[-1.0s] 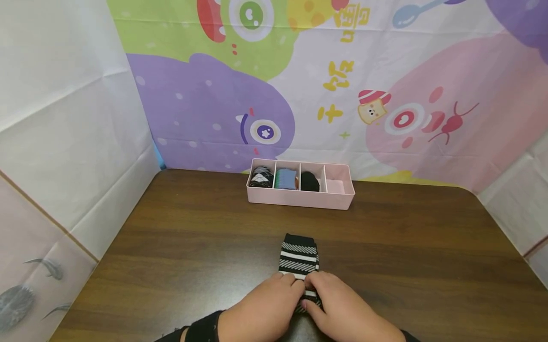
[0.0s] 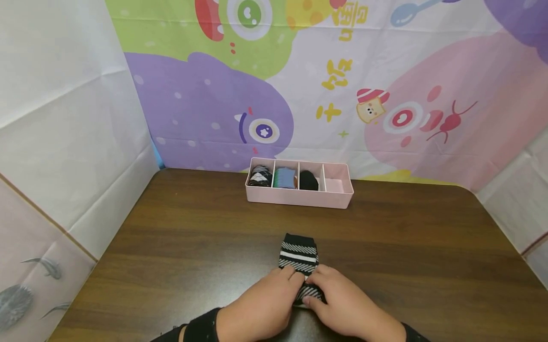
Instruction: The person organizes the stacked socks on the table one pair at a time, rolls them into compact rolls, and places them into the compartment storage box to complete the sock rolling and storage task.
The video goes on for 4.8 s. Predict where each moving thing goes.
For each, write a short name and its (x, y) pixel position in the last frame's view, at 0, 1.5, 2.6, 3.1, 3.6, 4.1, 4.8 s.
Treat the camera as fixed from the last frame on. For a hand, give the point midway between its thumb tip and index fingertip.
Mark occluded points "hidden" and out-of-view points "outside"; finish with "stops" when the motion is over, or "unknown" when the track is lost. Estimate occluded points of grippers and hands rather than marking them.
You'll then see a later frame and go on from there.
black-and-white striped pair of socks: (301, 268) (302, 274) (300, 278) (303, 275) (305, 288) (306, 287) (301, 284)
left hand: (293, 289) (294, 292) (286, 274) (298, 291) (296, 284) (293, 284) (291, 276)

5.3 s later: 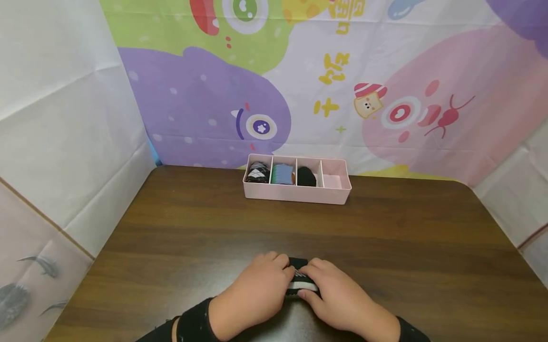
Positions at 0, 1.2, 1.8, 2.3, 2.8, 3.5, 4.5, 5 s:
left hand: (287, 276) (286, 264) (289, 268) (293, 266) (299, 279) (301, 286) (248, 165) (251, 167)
right hand: (293, 278) (294, 263) (295, 262) (297, 256) (297, 258) (291, 264) stops

